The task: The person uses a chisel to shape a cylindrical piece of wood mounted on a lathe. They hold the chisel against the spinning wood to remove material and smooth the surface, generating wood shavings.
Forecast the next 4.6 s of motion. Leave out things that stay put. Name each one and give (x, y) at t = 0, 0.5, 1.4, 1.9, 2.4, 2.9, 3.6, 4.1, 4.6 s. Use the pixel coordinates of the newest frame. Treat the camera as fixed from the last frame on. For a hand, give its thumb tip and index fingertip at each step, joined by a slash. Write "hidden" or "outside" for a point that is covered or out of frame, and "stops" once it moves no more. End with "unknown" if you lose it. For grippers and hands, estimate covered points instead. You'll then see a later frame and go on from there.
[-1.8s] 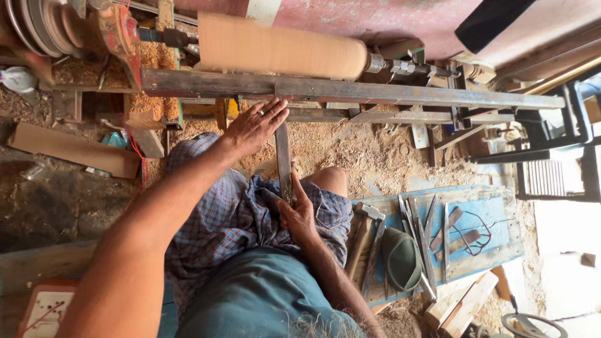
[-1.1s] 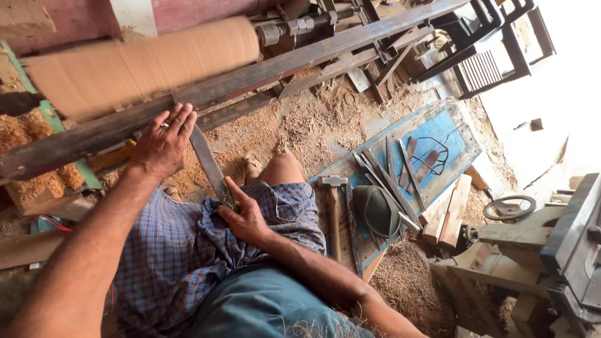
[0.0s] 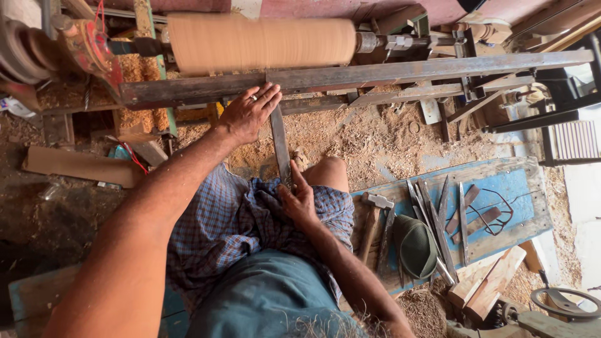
long flat metal chisel: (279, 141) (293, 141) (296, 140) (293, 135) (289, 140) (291, 137) (299, 133) (281, 145) (212, 152)
right hand: (279, 188)/(291, 161) (307, 190)/(307, 163) (311, 188)/(314, 163) (306, 183)/(308, 160) (300, 191)/(305, 166) (307, 184)/(307, 164) (321, 177)/(318, 153) (284, 192)/(293, 168) (248, 208)/(247, 174)

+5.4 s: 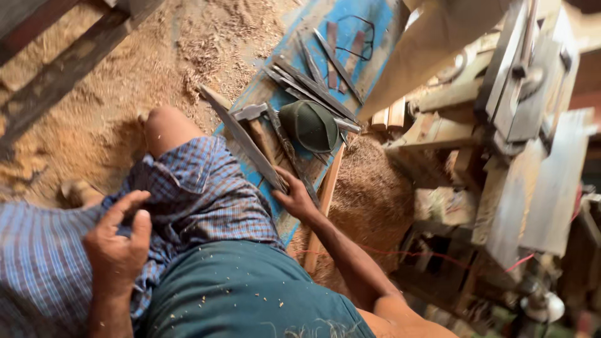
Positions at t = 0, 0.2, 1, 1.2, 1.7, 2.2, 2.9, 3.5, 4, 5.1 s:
long flat metal chisel: (244, 141) (251, 172) (258, 182) (258, 182) (258, 182) (258, 182) (258, 182) (258, 182) (254, 163) (109, 244)
dark-framed eyeglasses: (357, 39) (357, 39) (364, 28) (378, 14) (283, 62) outside hidden hidden hidden hidden
left hand: (139, 212)/(137, 196) (157, 218)/(153, 199) (156, 214)/(146, 199) (160, 195)/(150, 180) (220, 89)/(196, 34) (52, 304)/(47, 285) outside outside outside (85, 227)/(113, 208)
right hand: (272, 192)/(271, 165) (283, 212)/(278, 191) (361, 57)/(357, 55) (372, 38)/(372, 34) (327, 82)/(326, 73) (359, 268)/(361, 268) (374, 204)/(365, 178) (272, 172)/(267, 149) (262, 178)/(266, 158) (188, 238)/(183, 224)

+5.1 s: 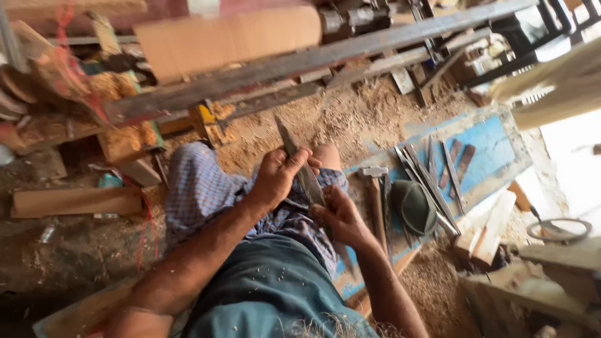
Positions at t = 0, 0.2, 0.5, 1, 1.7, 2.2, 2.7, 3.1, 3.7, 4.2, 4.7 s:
long flat metal chisel: (302, 172) (302, 180) (291, 156) (275, 136) (280, 127) (269, 133) (278, 129) (276, 132) (269, 134) stops
left hand: (304, 154)/(312, 157) (302, 149)/(307, 157) (288, 120)/(289, 134) (250, 112)/(270, 96) (244, 102)/(268, 96) (243, 102)/(265, 94) (245, 104)/(266, 92) (245, 103)/(265, 90) (240, 104)/(260, 96) stops
right hand: (317, 211)/(318, 201) (311, 232)/(307, 222) (305, 221)/(310, 195) (286, 191)/(294, 165) (299, 182)/(302, 157) (277, 190)/(285, 166) (299, 180)/(300, 157) (292, 185)/(296, 161) (282, 189)/(288, 165) (277, 189)/(284, 165) (285, 192)/(291, 166)

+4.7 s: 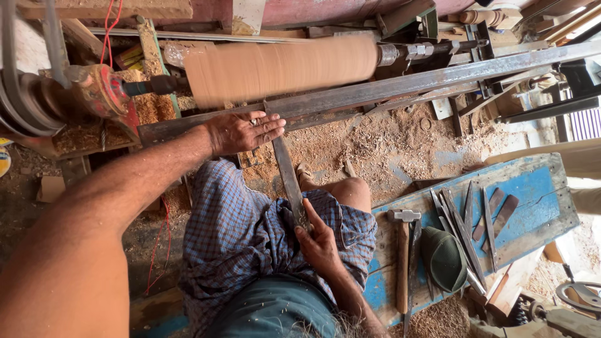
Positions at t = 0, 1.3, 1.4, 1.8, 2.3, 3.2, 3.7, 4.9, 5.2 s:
long flat metal chisel: (286, 169) (294, 166) (297, 164) (299, 162) (284, 169) (294, 168) (276, 173) (276, 176) (276, 167)
left hand: (258, 130)/(280, 127) (248, 151)/(282, 124) (247, 153)/(284, 123) (245, 154)/(285, 123) (251, 148)/(285, 121) (257, 141)/(279, 124) (242, 145)/(270, 126) (247, 147)/(271, 126) (248, 143)/(269, 123)
right hand: (297, 230)/(305, 201) (307, 219)/(313, 190) (314, 215)/(317, 187) (317, 215)/(320, 186) (282, 224)/(295, 195) (315, 218)/(312, 196) (282, 231)/(292, 201) stops

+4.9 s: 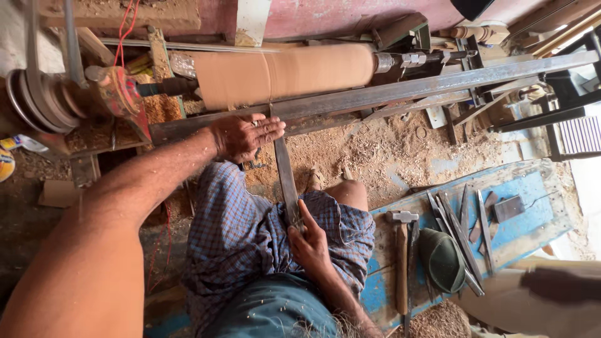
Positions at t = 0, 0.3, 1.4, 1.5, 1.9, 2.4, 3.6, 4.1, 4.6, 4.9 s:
long flat metal chisel: (285, 173) (285, 165) (299, 164) (301, 161) (310, 156) (292, 168) (333, 157) (310, 167) (325, 161) (336, 158)
left hand: (257, 146)/(281, 125) (258, 141)/(278, 123) (257, 146)/(289, 121) (259, 146)/(289, 121) (257, 138)/(290, 117) (272, 140)/(293, 120) (292, 124)/(311, 119) (291, 125)/(313, 120) (293, 121)/(318, 118) (297, 121)/(316, 116)
right hand: (290, 229)/(300, 199) (291, 224)/(300, 197) (311, 216)/(316, 189) (317, 214)/(320, 186) (333, 198)/(332, 172) (289, 219)/(302, 194) (356, 200)/(352, 175) (310, 218)/(320, 193) (338, 213)/(341, 186) (358, 202)/(355, 176)

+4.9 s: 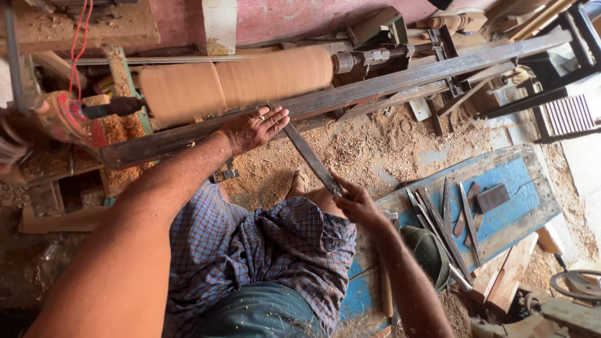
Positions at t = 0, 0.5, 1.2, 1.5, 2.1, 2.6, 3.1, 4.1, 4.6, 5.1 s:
long flat metal chisel: (310, 158) (302, 161) (306, 160) (315, 155) (311, 157) (301, 162) (318, 155) (300, 159) (309, 154) (320, 145)
left hand: (266, 124)/(285, 117) (267, 124)/(287, 116) (274, 121)/(296, 115) (279, 122)/(297, 112) (280, 121)/(296, 111) (281, 122)/(301, 115) (281, 121)/(302, 114) (276, 118)/(295, 110) (272, 119)/(290, 112) (274, 121)/(286, 112)
right hand: (336, 201)/(332, 175) (324, 211)/(325, 184) (318, 210)/(323, 182) (337, 199)/(336, 174) (332, 202)/(333, 179) (304, 211)/(313, 185) (338, 198)/(338, 174) (311, 209)/(316, 184) (332, 199)/(331, 174) (351, 176)/(342, 155)

